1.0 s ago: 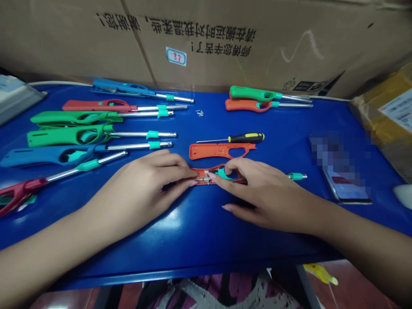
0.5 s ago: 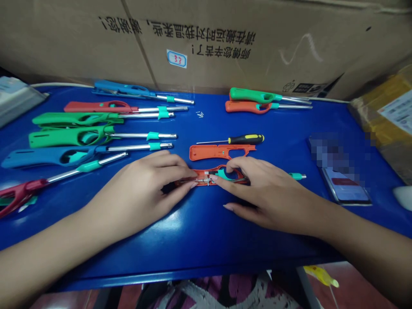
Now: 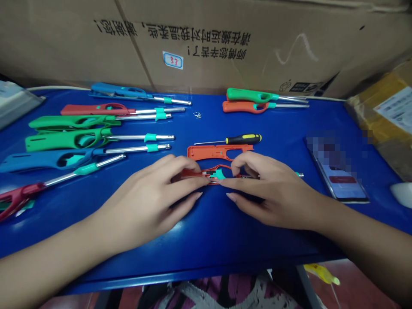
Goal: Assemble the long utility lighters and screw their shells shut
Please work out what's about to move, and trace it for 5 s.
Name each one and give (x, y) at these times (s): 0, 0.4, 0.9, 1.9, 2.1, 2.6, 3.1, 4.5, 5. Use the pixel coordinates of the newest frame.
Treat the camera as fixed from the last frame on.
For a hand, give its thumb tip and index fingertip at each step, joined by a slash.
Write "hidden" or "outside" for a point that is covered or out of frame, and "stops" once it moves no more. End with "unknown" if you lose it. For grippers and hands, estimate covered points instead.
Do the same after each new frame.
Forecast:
orange lighter shell half: (217, 152) (217, 152) (217, 152) (213, 164) (211, 169) (207, 174) stops
left hand: (195, 192)/(211, 182) (196, 194)/(216, 181) (196, 194)/(216, 181) (191, 173)/(204, 153) (192, 180)/(200, 160) (193, 185)/(192, 174) (191, 188)/(193, 175) (191, 190)/(192, 174) (195, 187)/(198, 176)
right hand: (231, 194)/(218, 185) (243, 178)/(237, 179) (248, 176)/(239, 175) (245, 158)/(245, 161) (240, 162)/(239, 165) (233, 181)/(225, 169) (232, 180)/(224, 168) (233, 182)/(226, 167) (233, 179)/(230, 172)

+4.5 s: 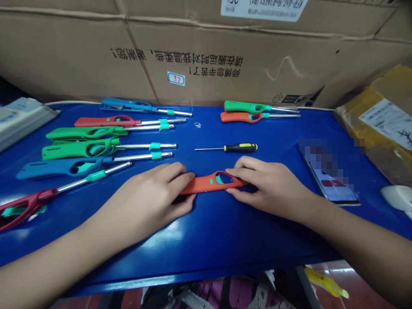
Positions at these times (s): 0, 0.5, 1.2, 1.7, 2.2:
left hand: (193, 194)/(193, 180) (197, 191)/(199, 181) (195, 192)/(198, 187) (203, 171)/(204, 196) (203, 194)/(216, 184)
right hand: (231, 187)/(225, 173) (231, 184)/(229, 177) (231, 183)/(232, 179) (225, 200)/(217, 176) (223, 190)/(211, 177)

